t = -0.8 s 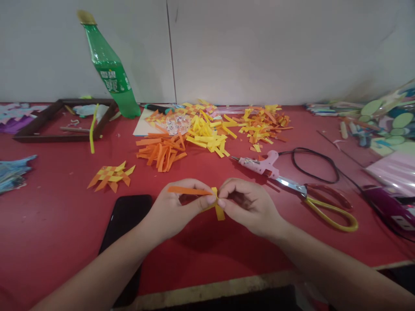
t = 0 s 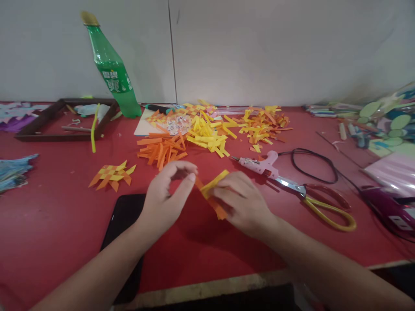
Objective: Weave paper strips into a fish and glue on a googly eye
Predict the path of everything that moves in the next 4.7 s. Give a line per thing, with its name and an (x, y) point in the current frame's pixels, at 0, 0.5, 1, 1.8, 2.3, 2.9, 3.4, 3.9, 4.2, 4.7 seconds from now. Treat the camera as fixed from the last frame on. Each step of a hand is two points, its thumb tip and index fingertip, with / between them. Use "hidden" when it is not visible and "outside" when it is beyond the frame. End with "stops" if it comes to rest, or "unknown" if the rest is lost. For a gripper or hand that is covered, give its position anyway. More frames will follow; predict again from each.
orange paper strip: (209, 195) (194, 204) (195, 206) (201, 199) stops
wide folded yellow paper strip: (213, 183) (210, 201) (211, 203) (214, 197) (212, 194) stops
narrow yellow paper strip: (220, 210) (219, 204) (234, 196) stops
pink hot glue gun: (261, 165) (261, 165) (261, 165) (259, 166) (253, 180) (243, 205) (237, 202) (236, 199) (235, 198) (226, 199)
left hand: (192, 176)/(194, 171) (197, 198)/(202, 198) (192, 204)/(199, 210) (185, 207)/(198, 204) (186, 223)/(205, 211) stops
right hand: (216, 199)/(209, 198) (223, 190)/(213, 190) (237, 185)/(228, 184) (271, 159)/(260, 156) unknown

